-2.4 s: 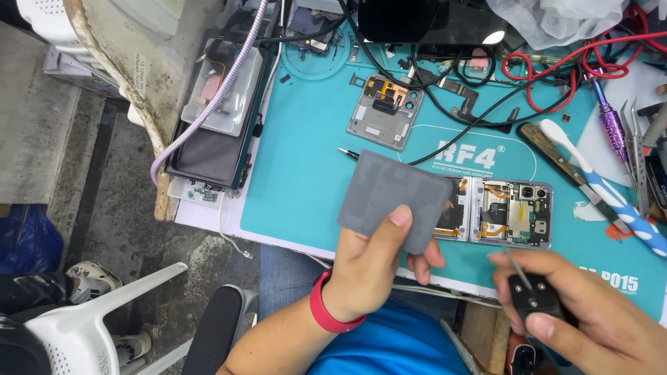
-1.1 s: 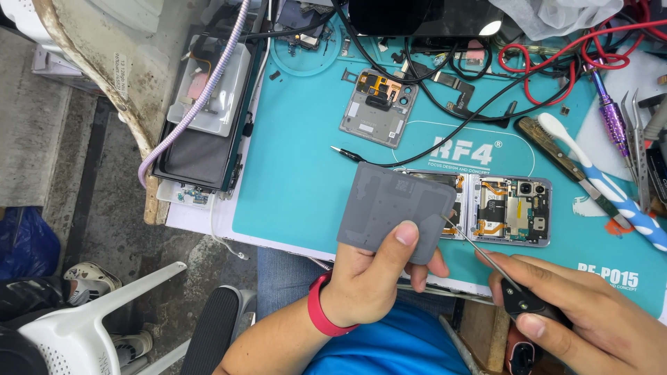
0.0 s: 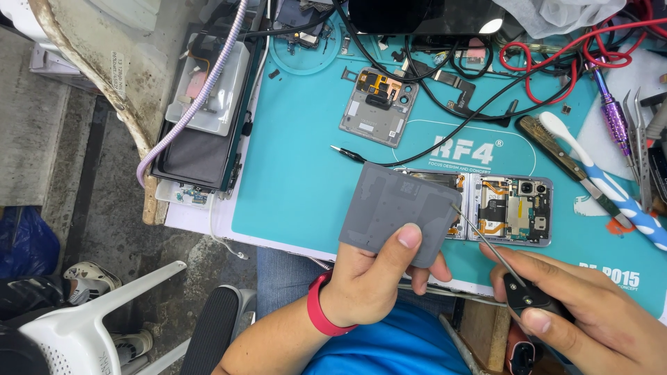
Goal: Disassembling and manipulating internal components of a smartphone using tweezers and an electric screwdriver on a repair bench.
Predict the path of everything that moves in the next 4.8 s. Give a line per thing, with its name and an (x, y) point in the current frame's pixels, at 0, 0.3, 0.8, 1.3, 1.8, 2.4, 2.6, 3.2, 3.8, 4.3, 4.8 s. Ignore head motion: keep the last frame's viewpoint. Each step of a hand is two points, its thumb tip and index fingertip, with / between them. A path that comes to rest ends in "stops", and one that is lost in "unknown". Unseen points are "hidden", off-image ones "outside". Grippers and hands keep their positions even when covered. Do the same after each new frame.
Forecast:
gray square phone back cover: (400, 215) (401, 214) (394, 215) (397, 218) (398, 217) (399, 223) (401, 217) (334, 173) stops
black electric screwdriver: (537, 304) (537, 303) (542, 306) (541, 304) (539, 303) (551, 311) (556, 308) (552, 310) (514, 369) (548, 349) (548, 353)
left hand: (412, 227)/(441, 258) (411, 227)/(445, 234) (407, 229)/(439, 234) (410, 231)/(446, 240) (411, 230)/(446, 250) (412, 236)/(447, 244) (416, 237)/(434, 244) (341, 202)/(286, 155) (401, 347)/(372, 346) (341, 316)/(319, 330) (212, 254)/(170, 250)
right hand: (525, 313)/(483, 244) (527, 313)/(483, 243) (532, 312)/(485, 248) (527, 311)/(482, 244) (529, 311)/(482, 242) (538, 297)/(498, 225) (544, 295)/(498, 229) (541, 299)/(495, 238) outside/(448, 356) (529, 365)/(476, 315) (531, 356)/(473, 315)

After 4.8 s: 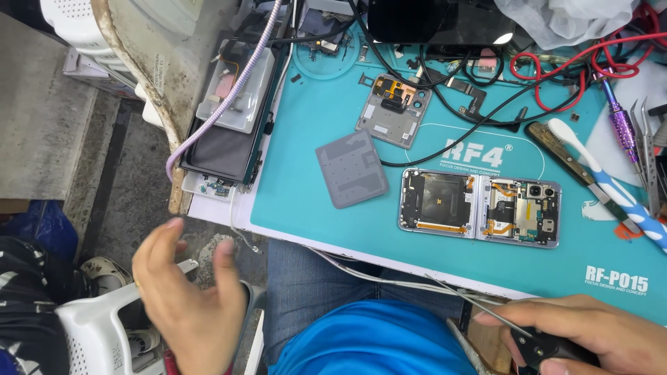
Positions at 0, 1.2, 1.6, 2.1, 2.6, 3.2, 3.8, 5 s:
black electric screwdriver: (552, 351) (387, 314) (396, 315) (407, 323) (407, 325) (407, 326) (384, 316) (274, 289)
curved metal tweezers: (647, 156) (657, 159) (576, 235) (563, 254) (555, 264) (569, 265) (582, 254) outside
left hand: (230, 239)/(193, 233) (406, 326)/(405, 281) (424, 328)/(416, 277) (432, 341)/(422, 288) (433, 340)/(421, 288) (434, 339)/(421, 288) (408, 323)/(397, 276) (294, 261)/(243, 239)
right hand: (534, 353)/(478, 314) (638, 154)/(659, 134) (562, 245)/(546, 216) (536, 257)/(515, 239) (533, 269)/(512, 252) (541, 261)/(527, 253) (554, 252)/(547, 237) (628, 211)/outside

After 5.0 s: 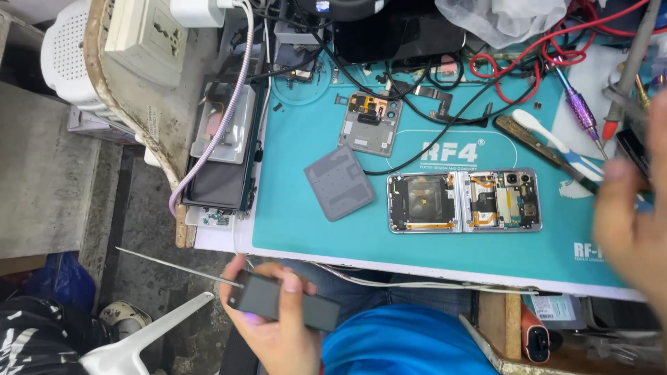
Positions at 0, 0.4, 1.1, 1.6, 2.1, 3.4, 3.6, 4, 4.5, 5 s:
gray square phone back cover: (339, 183) (339, 183) (340, 185) (330, 189) (361, 199) (370, 202) (356, 198) (357, 205) stops
black electric screwdriver: (281, 302) (428, 316) (515, 306) (541, 280) (528, 276) (531, 277) (518, 282) stops
curved metal tweezers: (631, 106) (592, 154) stops
left hand: (296, 274)/(248, 260) (463, 323)/(415, 259) (350, 223)/(330, 174) (332, 202)/(306, 149) (366, 201)/(367, 182) (376, 208)/(362, 207) (355, 196)/(367, 197) (357, 201)/(382, 184) stops
right hand: (589, 184)/(626, 118) (449, 374)/(435, 265) (540, 330)/(461, 295) (547, 245)/(494, 201) (531, 239)/(489, 216) (529, 242)/(486, 222) (519, 269)/(478, 231) (501, 283)/(473, 258) stops

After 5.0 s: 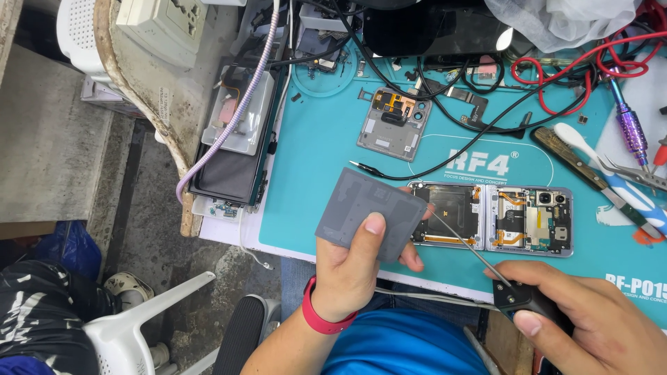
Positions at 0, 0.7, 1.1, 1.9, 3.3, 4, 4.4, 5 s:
gray square phone back cover: (371, 215) (371, 216) (372, 216) (407, 230) (370, 201) stops
black electric screwdriver: (532, 307) (530, 305) (529, 305) (552, 309) (532, 318) (531, 315) stops
left hand: (378, 214)/(403, 197) (379, 216)/(405, 203) (380, 217)/(405, 201) (420, 244)/(424, 243) (382, 213)/(418, 220) (382, 215)/(416, 226) (384, 214)/(417, 231) (388, 217)/(419, 234)
right hand: (518, 309)/(491, 271) (517, 309)/(493, 269) (517, 309)/(495, 268) (532, 306)/(516, 259) (513, 318)/(487, 274) (510, 317)/(485, 271) (512, 315)/(488, 269) (515, 314)/(490, 267)

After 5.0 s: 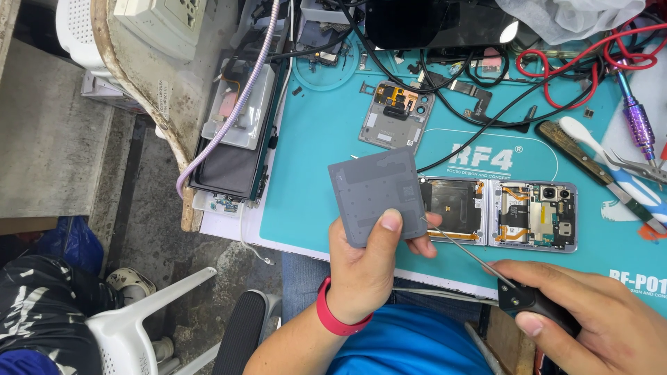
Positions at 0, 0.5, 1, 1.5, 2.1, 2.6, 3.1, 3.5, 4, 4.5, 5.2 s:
gray square phone back cover: (378, 196) (380, 197) (381, 198) (387, 200) (352, 187) (380, 207) (384, 211) (422, 225) (386, 210) stops
black electric screwdriver: (537, 307) (536, 306) (537, 306) (538, 303) (536, 323) (532, 336) (544, 337) (597, 319) (549, 315) stops
left hand: (393, 211)/(424, 229) (396, 211)/(425, 231) (397, 212)/(428, 234) (403, 216)/(436, 229) (369, 215)/(412, 209) (405, 223)/(414, 235) (408, 225)/(409, 259) (423, 248)/(400, 272) (398, 221)/(429, 230) (401, 225)/(431, 236) (403, 226)/(432, 243)
right hand: (520, 310)/(495, 263) (520, 310)/(494, 262) (519, 309)/(494, 261) (519, 307)/(496, 260) (525, 325)/(484, 288) (506, 336)/(480, 288) (516, 338)/(485, 289) (589, 296)/(545, 255) (530, 316)/(507, 269) (531, 318)/(506, 271) (527, 314)/(501, 267)

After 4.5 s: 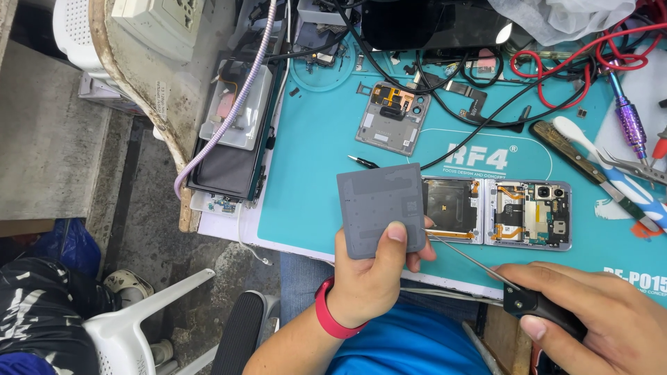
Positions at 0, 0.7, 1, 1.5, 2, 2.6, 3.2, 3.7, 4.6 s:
gray square phone back cover: (381, 210) (384, 212) (385, 211) (387, 215) (389, 216) (387, 202) (401, 219) (380, 201) (392, 213)
black electric screwdriver: (542, 312) (541, 310) (541, 306) (542, 306) (544, 302) (536, 322) (547, 327) (573, 300) (544, 307)
left hand: (397, 222)/(427, 233) (400, 224)/(429, 241) (400, 223)/(428, 241) (401, 227)/(434, 238) (402, 227)/(435, 238) (407, 224)/(422, 244) (423, 229)/(430, 228) (401, 223)/(395, 255) (407, 231)/(429, 216)
right hand: (526, 314)/(502, 268) (522, 310)/(497, 264) (526, 310)/(499, 262) (523, 309)/(499, 264) (528, 305)/(501, 260) (515, 323)/(489, 278) (524, 327)/(495, 274) (560, 305)/(532, 250) (528, 306)/(502, 261)

